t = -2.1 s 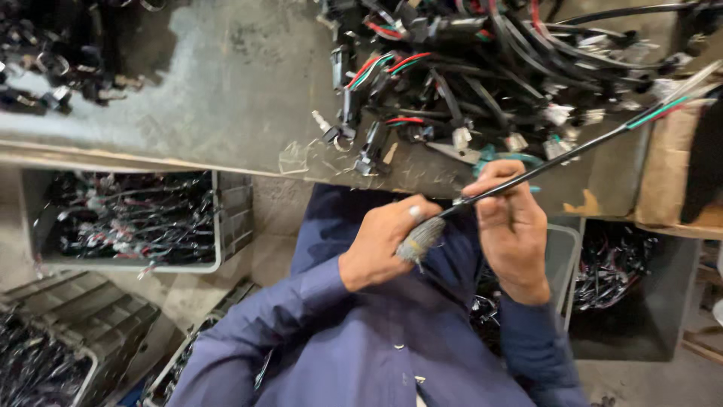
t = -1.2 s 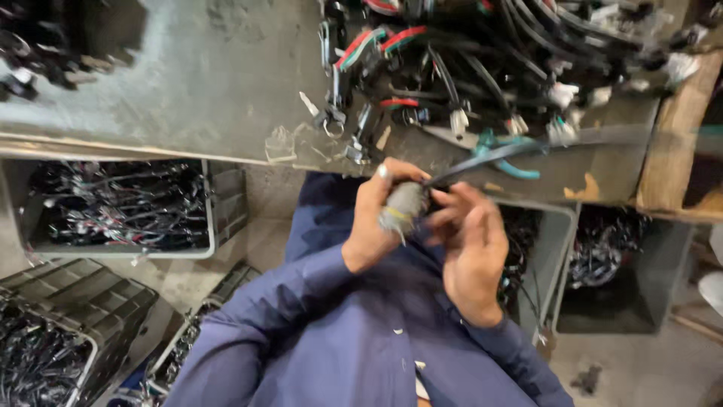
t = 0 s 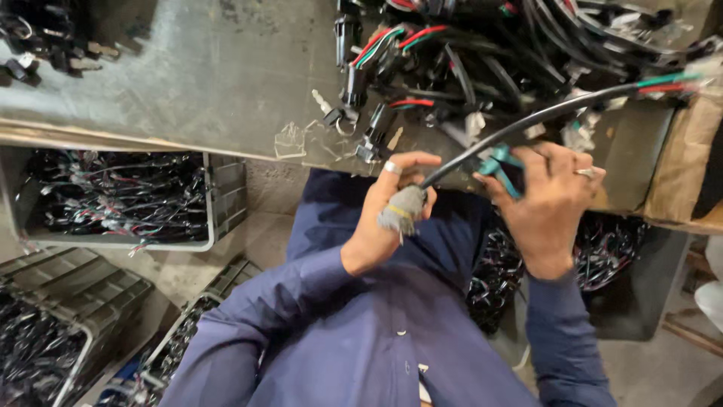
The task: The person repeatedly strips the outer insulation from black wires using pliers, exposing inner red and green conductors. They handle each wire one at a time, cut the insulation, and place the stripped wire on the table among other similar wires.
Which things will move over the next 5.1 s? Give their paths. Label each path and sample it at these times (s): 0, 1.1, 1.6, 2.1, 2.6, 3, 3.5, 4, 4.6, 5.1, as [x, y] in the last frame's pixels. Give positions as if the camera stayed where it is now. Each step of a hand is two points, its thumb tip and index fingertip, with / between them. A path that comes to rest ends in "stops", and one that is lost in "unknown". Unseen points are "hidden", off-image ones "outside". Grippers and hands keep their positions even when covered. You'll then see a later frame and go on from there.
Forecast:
teal-handled pliers: [495, 162] [453, 216] [447, 217] [438, 224] [442, 241] [491, 191] [492, 142] stops
ignition switch with black cable: [514, 127] [483, 131] [480, 134] [469, 140] [481, 210] [200, 84] hidden hidden hidden hidden
ignition switch with black cable: hidden hidden hidden hidden hidden hidden [558, 29] [519, 159] [504, 208] [536, 190]
left hand: [415, 182]/[430, 159] [418, 221]/[421, 196] [413, 217]/[408, 203] [385, 222]/[390, 189] [416, 254]/[437, 214] [213, 95]/[162, 29] [476, 16]/outside [443, 222]/[458, 197] [463, 254]/[480, 208] [436, 232]/[450, 210]
right hand: [487, 178]/[524, 156] [466, 236]/[456, 201] [458, 233]/[447, 207] [439, 245]/[437, 219] [422, 241]/[427, 218] [481, 201]/[494, 178] [514, 181]/[517, 169] [594, 72]/[591, 70] [507, 192]/[497, 194] [456, 179]/[464, 166]

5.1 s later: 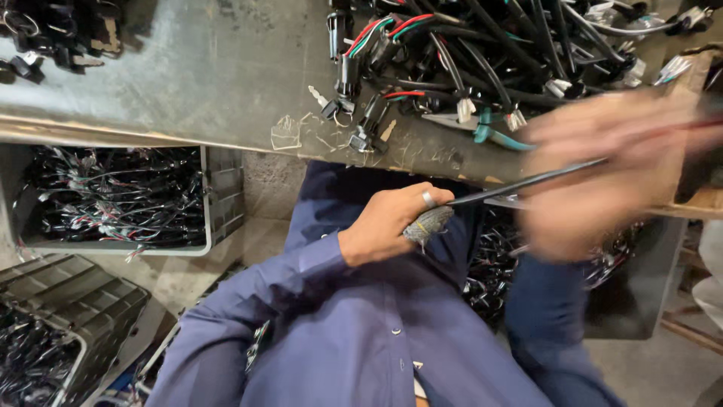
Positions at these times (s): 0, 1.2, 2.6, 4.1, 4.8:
teal-handled pliers: [482, 128] [482, 128] [510, 177] [442, 214] [431, 221]
ignition switch with black cable: [531, 182] [506, 118] [473, 104] [445, 110] [453, 124]
left hand: [436, 229]/[448, 206] [426, 195]/[434, 165] [410, 171]/[406, 161] [409, 211]/[405, 199] [379, 216]/[383, 186]
right hand: [453, 172]/[460, 160] [444, 223]/[438, 196] [508, 192]/[543, 187] [456, 239]/[444, 204] [433, 241]/[430, 212]

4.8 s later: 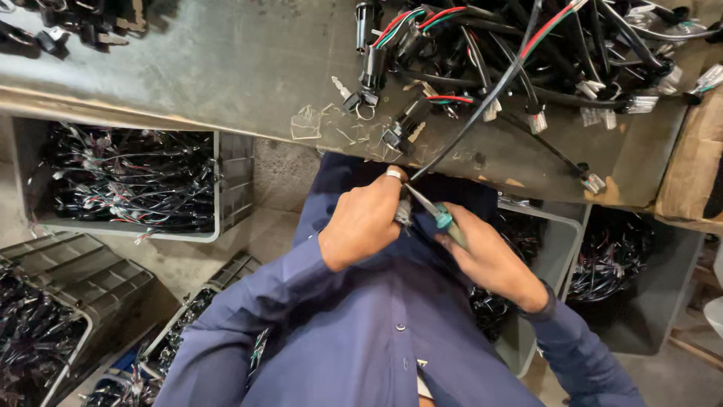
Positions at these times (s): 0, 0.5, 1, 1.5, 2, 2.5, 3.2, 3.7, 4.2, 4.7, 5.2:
teal-handled pliers: [443, 218] [445, 216] [482, 156] [520, 130] stops
ignition switch with black cable: [474, 119] [475, 136] hidden hidden hidden hidden hidden hidden hidden hidden hidden
ignition switch with black cable: [467, 101] [467, 101] [466, 102] [500, 201] [540, 200] [569, 237] [541, 196] [527, 209] [523, 146] [546, 207] [509, 109]
left hand: [390, 209]/[396, 178] [406, 240]/[405, 201] [396, 128]/[426, 76] [423, 239]/[449, 212] [443, 235]/[448, 220] [458, 256]/[465, 238] [448, 224]/[458, 187] [425, 239]/[457, 210] [435, 192]/[435, 175] [469, 229]/[477, 203] [417, 189]/[414, 182]
right hand: [443, 238]/[442, 208] [447, 234]/[437, 206] [494, 185]/[497, 152] [611, 163]/[555, 163] [685, 156]/[656, 142] [617, 216]/[616, 195] [483, 213]/[487, 196] [458, 221]/[459, 212] [447, 228]/[446, 196] [465, 239]/[459, 221] [508, 157]/[552, 114]

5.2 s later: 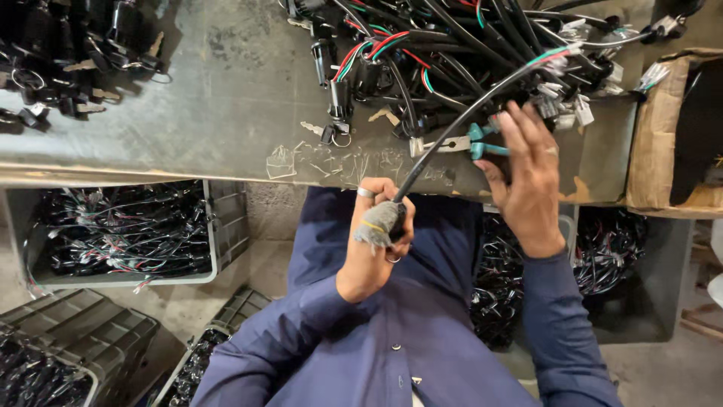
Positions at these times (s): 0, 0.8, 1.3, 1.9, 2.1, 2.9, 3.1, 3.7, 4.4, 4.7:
teal-handled pliers: [477, 142] [501, 200] [454, 226] [440, 223] [440, 230] [426, 234] [429, 239] [478, 162] [483, 157] [508, 126]
ignition switch with black cable: [458, 122] [458, 126] [499, 213] [456, 140] [455, 153] [456, 154] [461, 169] hidden hidden hidden
ignition switch with black cable: hidden hidden hidden hidden hidden hidden hidden hidden [391, 15] [499, 116]
left hand: [392, 204]/[388, 198] [388, 185]/[400, 182] [421, 248]/[430, 207] [403, 228]/[401, 208] [407, 228]/[400, 214] [376, 231]/[378, 194] [405, 245]/[409, 214] [199, 105]/[143, 47] [378, 55]/[395, 21] [457, 190]/[453, 144]
right hand: [474, 163]/[505, 119] [469, 212]/[496, 190] [451, 231]/[445, 208] [459, 238]/[447, 207] [451, 244]/[436, 213] [429, 251]/[428, 226] [419, 242]/[415, 223] [474, 196]/[492, 161] [512, 167]/[503, 144] [553, 136]/[541, 119]

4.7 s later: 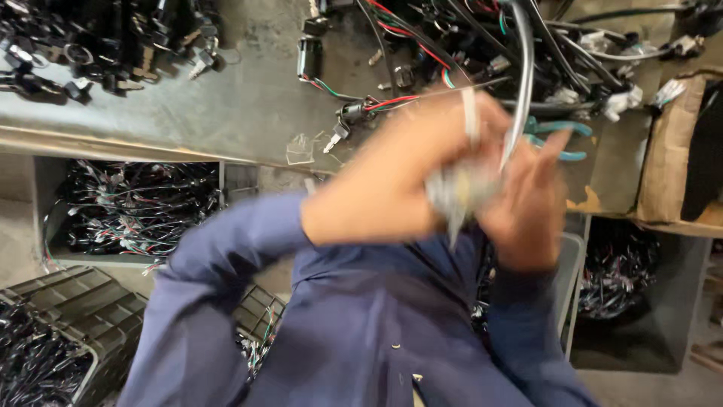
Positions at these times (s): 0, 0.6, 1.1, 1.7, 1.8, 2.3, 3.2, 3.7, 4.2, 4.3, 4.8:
teal-handled pliers: [534, 137] [534, 137] [534, 137] [534, 137] [534, 137] [534, 137] [534, 137] [524, 154] [452, 247] [452, 242] [451, 236]
ignition switch with black cable: [520, 113] [514, 227] [533, 182] [502, 227] [483, 223] [492, 163] [487, 127] [476, 134] [492, 163] [494, 172] [477, 199]
left hand: [473, 185]/[473, 139] [462, 259]/[472, 234] [445, 245]/[445, 237] [432, 235]/[437, 204] [426, 246]/[438, 215] [413, 207]/[413, 193] [426, 201]/[417, 186] [410, 182]/[415, 184] [408, 187]/[424, 187] [409, 195]/[424, 187] [418, 232]/[422, 202]
right hand: [571, 142]/[560, 125] [663, 215]/[604, 226] [488, 194]/[466, 194] [444, 235]/[452, 223] [444, 233]/[449, 227] [434, 238]/[431, 208] [515, 166]/[537, 137] [507, 168]/[551, 156] [450, 274]/[450, 236] [454, 260]/[453, 227] [460, 243]/[453, 214]

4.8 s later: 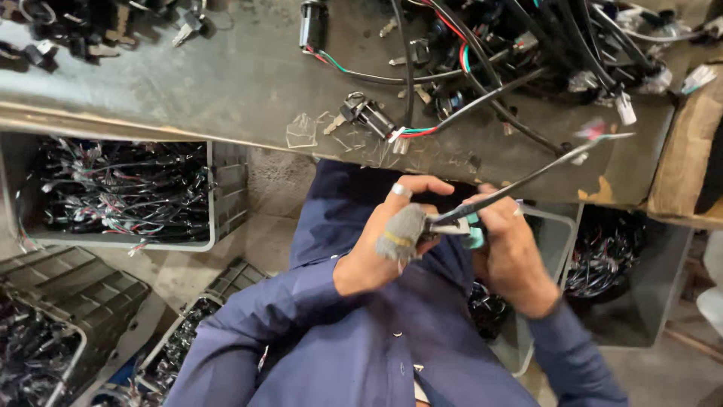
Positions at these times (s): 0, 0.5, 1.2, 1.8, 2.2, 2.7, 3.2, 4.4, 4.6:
teal-handled pliers: [472, 231] [475, 223] [452, 224] [445, 230] [442, 229] [446, 220] [495, 172] [531, 147] [531, 147]
ignition switch with black cable: [503, 193] [463, 129] [486, 144] [489, 153] [491, 143] [497, 149] hidden hidden hidden
ignition switch with black cable: [443, 124] [443, 124] [443, 124] [443, 124] [443, 124] [443, 124] [443, 135] [562, 208] [555, 165]
left hand: [436, 225]/[441, 193] [425, 229]/[434, 190] [407, 221]/[409, 193] [405, 222]/[409, 192] [398, 223]/[406, 186] [420, 228]/[421, 191] [366, 148]/[393, 113] [460, 240]/[465, 224] [456, 228]/[464, 218]
right hand: [475, 236]/[474, 207] [488, 242]/[473, 201] [455, 233]/[456, 213] [439, 241]/[443, 223] [435, 247]/[436, 218] [435, 231]/[436, 214] [510, 186]/[522, 154] outside [570, 184]/[537, 169]

